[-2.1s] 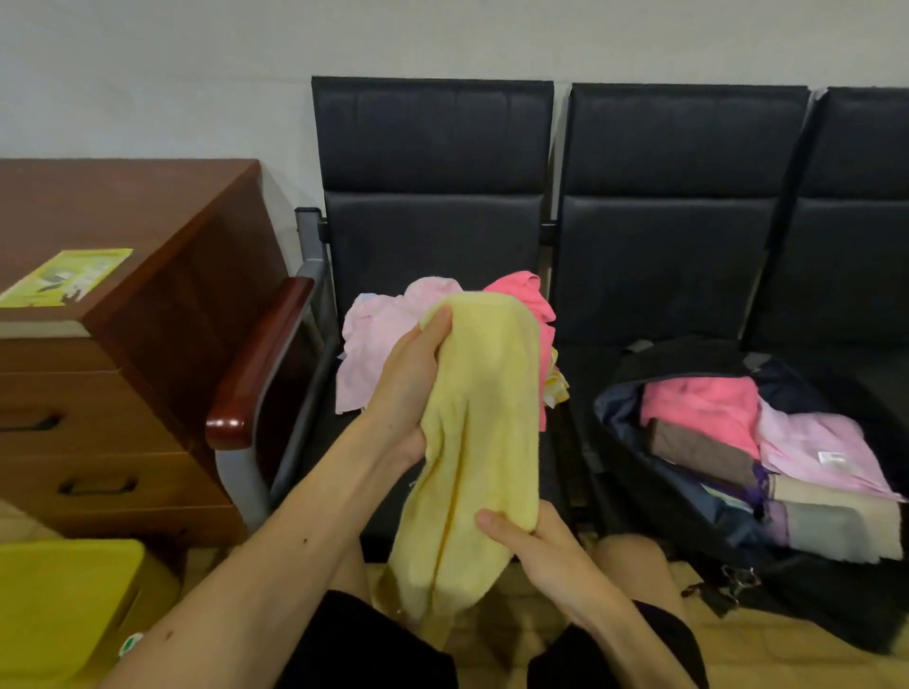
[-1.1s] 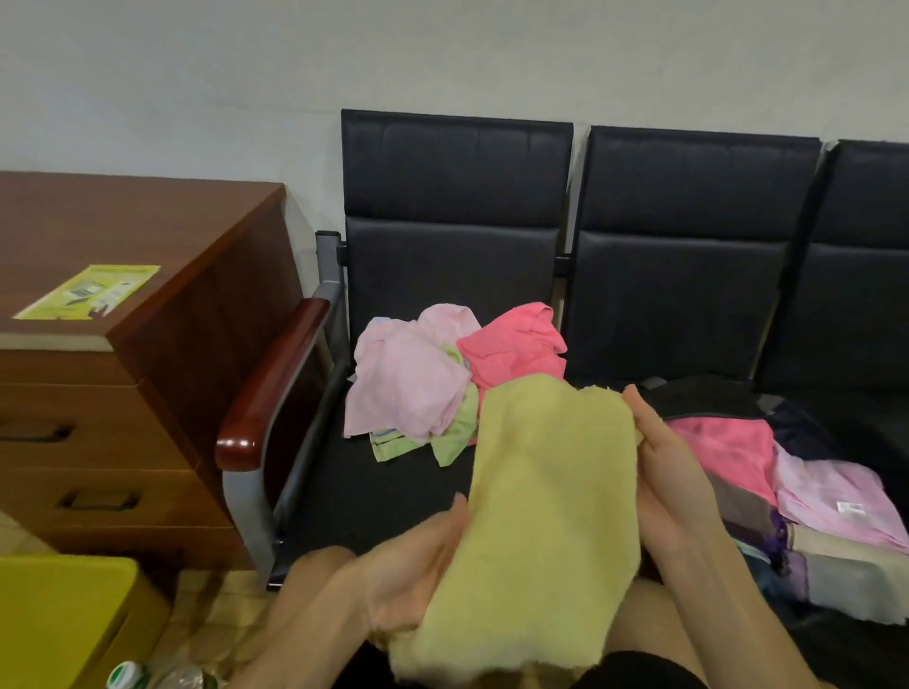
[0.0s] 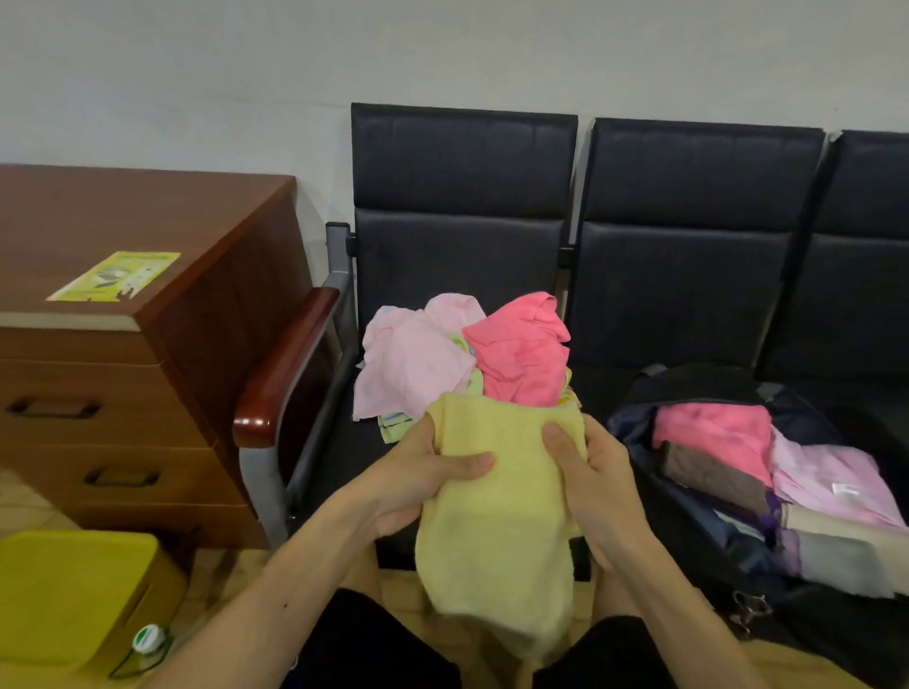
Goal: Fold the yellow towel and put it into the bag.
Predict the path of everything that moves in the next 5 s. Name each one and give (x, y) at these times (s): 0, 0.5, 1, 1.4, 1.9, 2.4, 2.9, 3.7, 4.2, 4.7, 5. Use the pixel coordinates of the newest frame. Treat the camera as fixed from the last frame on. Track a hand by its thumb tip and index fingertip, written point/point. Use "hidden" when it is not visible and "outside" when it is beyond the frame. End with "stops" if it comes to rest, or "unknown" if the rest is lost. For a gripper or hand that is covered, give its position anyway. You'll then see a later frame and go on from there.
yellow towel: (500, 514) (508, 512) (477, 472) (481, 451) (506, 476) (509, 492) (516, 572) (498, 558) (481, 551) (505, 527) (511, 539)
left hand: (500, 464)/(487, 421) (477, 436)/(463, 427) (448, 398)/(453, 358) (445, 383)/(440, 355) (460, 401)/(455, 391) (460, 407)/(465, 399) (511, 436)/(508, 443) (416, 446)/(468, 462) (460, 482)/(468, 492) (462, 470)/(457, 466) (469, 499)/(466, 453)
right hand: (548, 424)/(535, 430) (569, 422)/(588, 408) (541, 410)/(558, 342) (556, 402)/(560, 381) (585, 409)/(598, 420) (591, 439)/(596, 446) (543, 538)/(551, 511) (550, 502)/(502, 488) (523, 528)/(514, 512) (559, 487)/(573, 469) (547, 511)/(554, 469)

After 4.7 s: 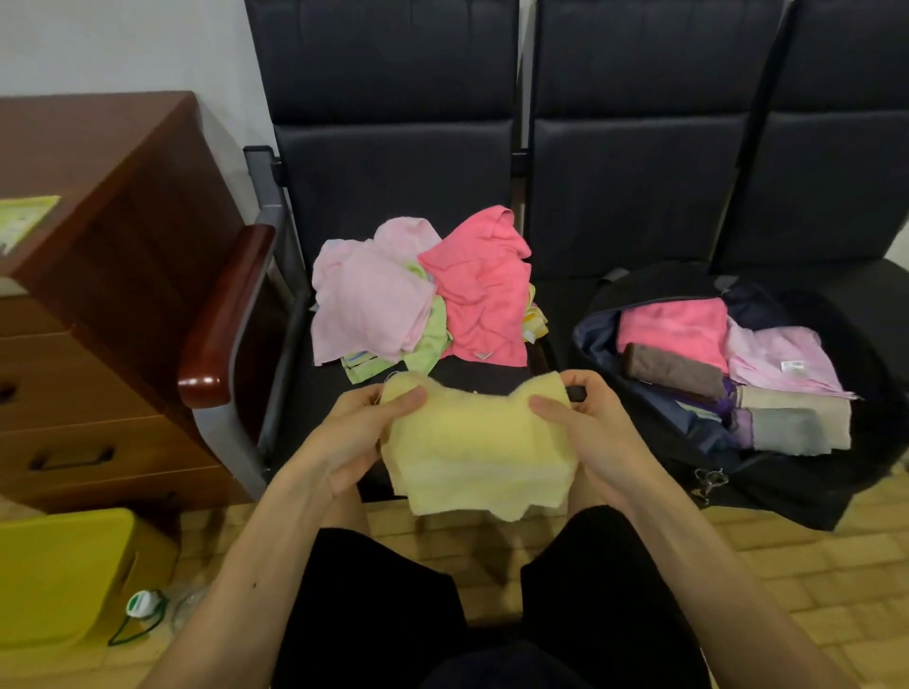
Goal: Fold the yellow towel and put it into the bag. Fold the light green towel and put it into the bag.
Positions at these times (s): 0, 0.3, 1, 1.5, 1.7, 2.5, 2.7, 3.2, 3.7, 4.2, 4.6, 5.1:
yellow towel: (479, 446) (485, 456) (479, 437) (472, 422) (479, 402) (550, 429) (596, 449) (693, 385) (672, 338) (673, 337) (683, 327) (683, 327)
left hand: (427, 397)/(424, 395) (439, 425)/(431, 380) (434, 397)/(436, 368) (443, 377)/(444, 364) (452, 344)/(450, 331) (506, 343)/(532, 368) (581, 403)/(589, 413) (678, 360)/(674, 347) (654, 316)/(645, 304) (657, 311)/(636, 300) (526, 303)/(529, 301) (424, 361)/(418, 354)
right hand: (529, 400)/(542, 380) (519, 425)/(523, 383) (530, 410)/(541, 389) (529, 423)/(541, 407) (509, 446)/(531, 419) (600, 412)/(568, 380) (654, 429)/(637, 398) (756, 352)/(746, 344) (713, 314)/(717, 303) (701, 316)/(727, 306) (555, 340)/(562, 322) (437, 360)/(433, 341)

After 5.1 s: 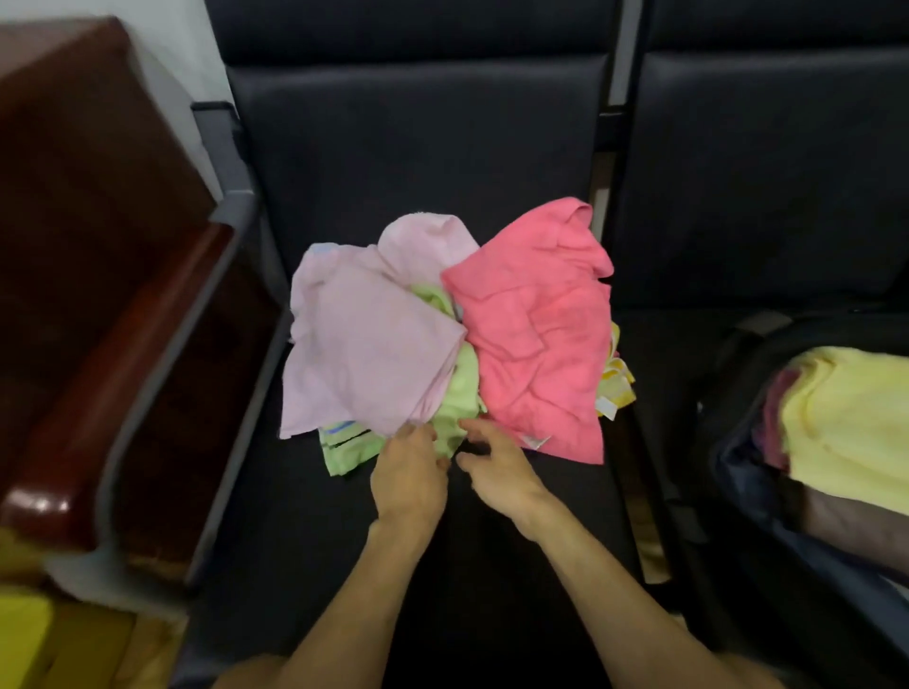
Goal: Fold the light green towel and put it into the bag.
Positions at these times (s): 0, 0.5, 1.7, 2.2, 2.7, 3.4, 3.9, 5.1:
left hand: (440, 449)/(432, 434) (423, 403)/(429, 415) unknown
right hand: (459, 457)/(456, 418) (441, 452)/(449, 396) unknown

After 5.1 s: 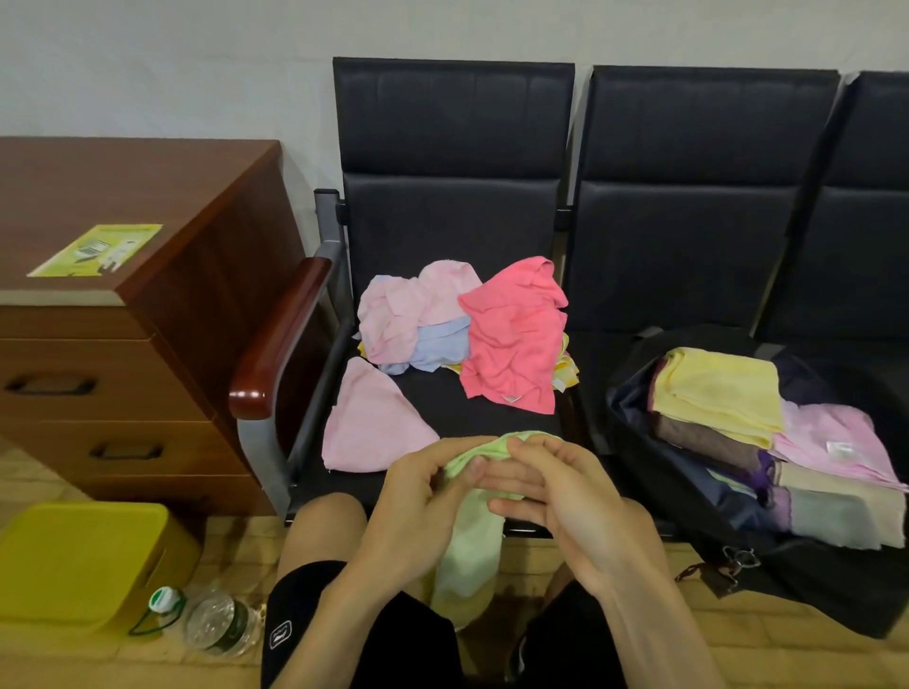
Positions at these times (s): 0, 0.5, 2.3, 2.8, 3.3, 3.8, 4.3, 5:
light green striped towel: (474, 533) (487, 477) (487, 523) (499, 523) (482, 531) (488, 503) (475, 451) (479, 448)
left hand: (484, 456)/(506, 440) (480, 368)/(497, 396) (492, 431)/(515, 458) (433, 455)/(497, 486) (476, 461)/(493, 468) (474, 504)/(477, 456) (420, 388)/(432, 394) (416, 382)/(424, 369)
right hand: (502, 440)/(487, 450) (521, 455)/(527, 415) (497, 491)/(484, 499) (530, 448)/(502, 451) (511, 471)/(483, 485) (508, 478)/(509, 446) (517, 388)/(547, 370) (535, 395)/(547, 354)

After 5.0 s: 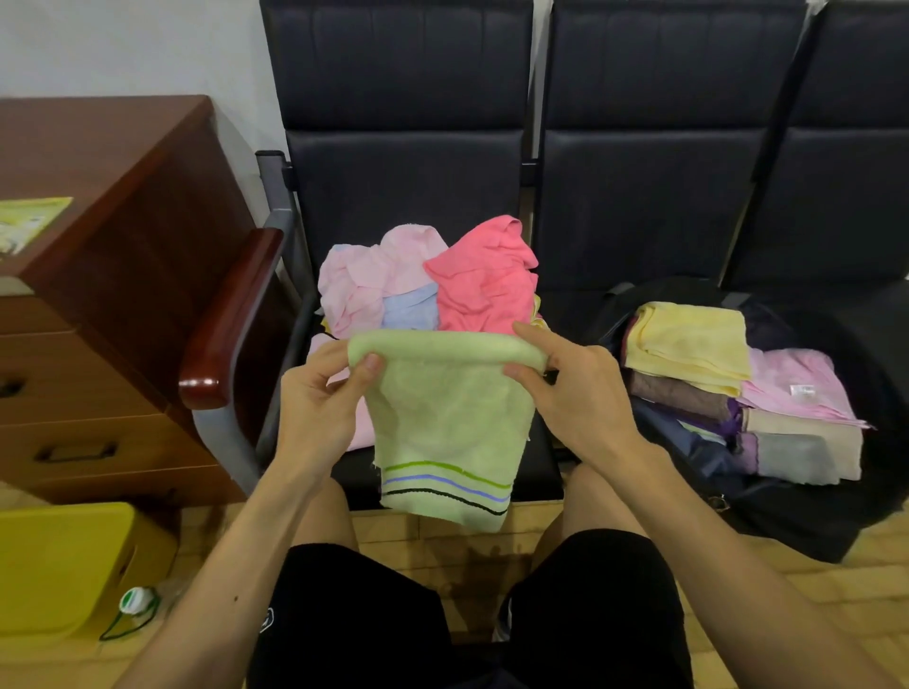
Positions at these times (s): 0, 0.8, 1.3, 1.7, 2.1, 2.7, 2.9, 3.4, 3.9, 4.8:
light green striped towel: (447, 423) (456, 426) (455, 506) (445, 502) (434, 511) (416, 471) (416, 453) (440, 439) (457, 453) (559, 459)
left hand: (376, 358)/(383, 343) (415, 364)/(428, 351) (454, 397)/(401, 331) (357, 388)/(381, 395) (402, 477)/(379, 397) (376, 401)/(378, 380) (376, 406)/(374, 374) (401, 410)/(392, 369) (411, 418)/(408, 398) (531, 414)/(549, 434)
right hand: (504, 363)/(515, 318) (530, 386)/(549, 382) (476, 508)/(465, 480) (470, 482)/(457, 435) (437, 476)/(439, 422) (454, 456)/(467, 405) (458, 438)/(471, 386) (497, 410)/(513, 392) (525, 432)/(534, 422) (584, 423)/(572, 409)

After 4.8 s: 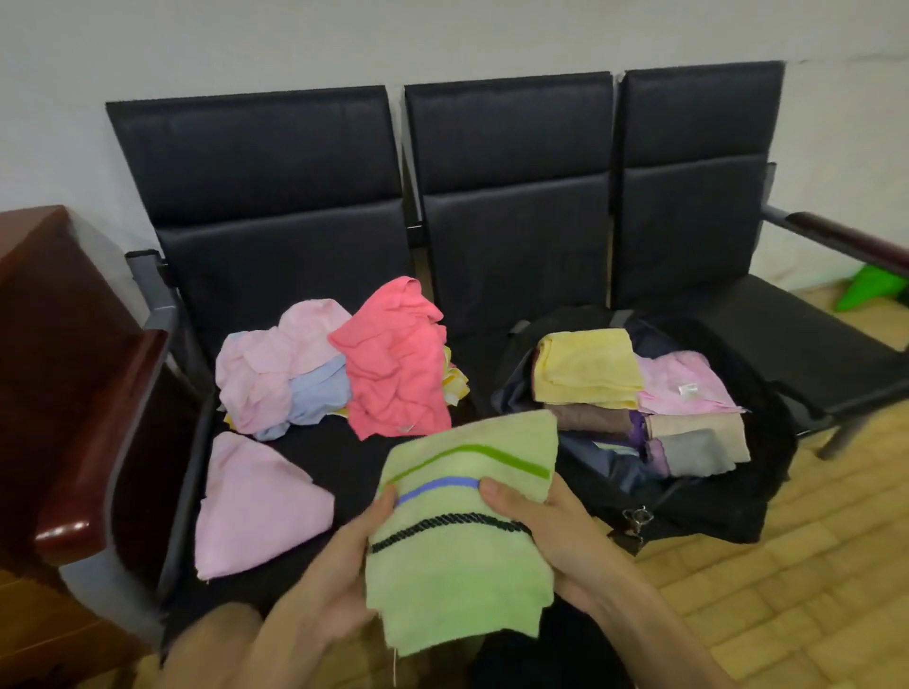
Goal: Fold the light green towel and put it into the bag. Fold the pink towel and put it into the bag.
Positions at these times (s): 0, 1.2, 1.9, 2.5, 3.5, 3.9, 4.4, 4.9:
light green striped towel: (462, 528) (674, 379) (667, 382) stops
light pink towel: (256, 509) (256, 509) (256, 509) (224, 476) (264, 652) outside hidden hidden
left hand: (423, 491)/(454, 501) (650, 375)/(631, 359) (371, 414)/(371, 409) (323, 505)/(314, 498) (319, 455)/(328, 461) (248, 308)/(269, 316) (160, 128)/(166, 136) (89, 145)/(137, 161)
right hand: (474, 488)/(469, 470) (692, 370)/(705, 360) (416, 429)/(426, 407) (315, 504)/(308, 515) (336, 452)/(364, 463) (274, 393)/(309, 368) (297, 131)/(281, 159) (355, 290)/(350, 281)

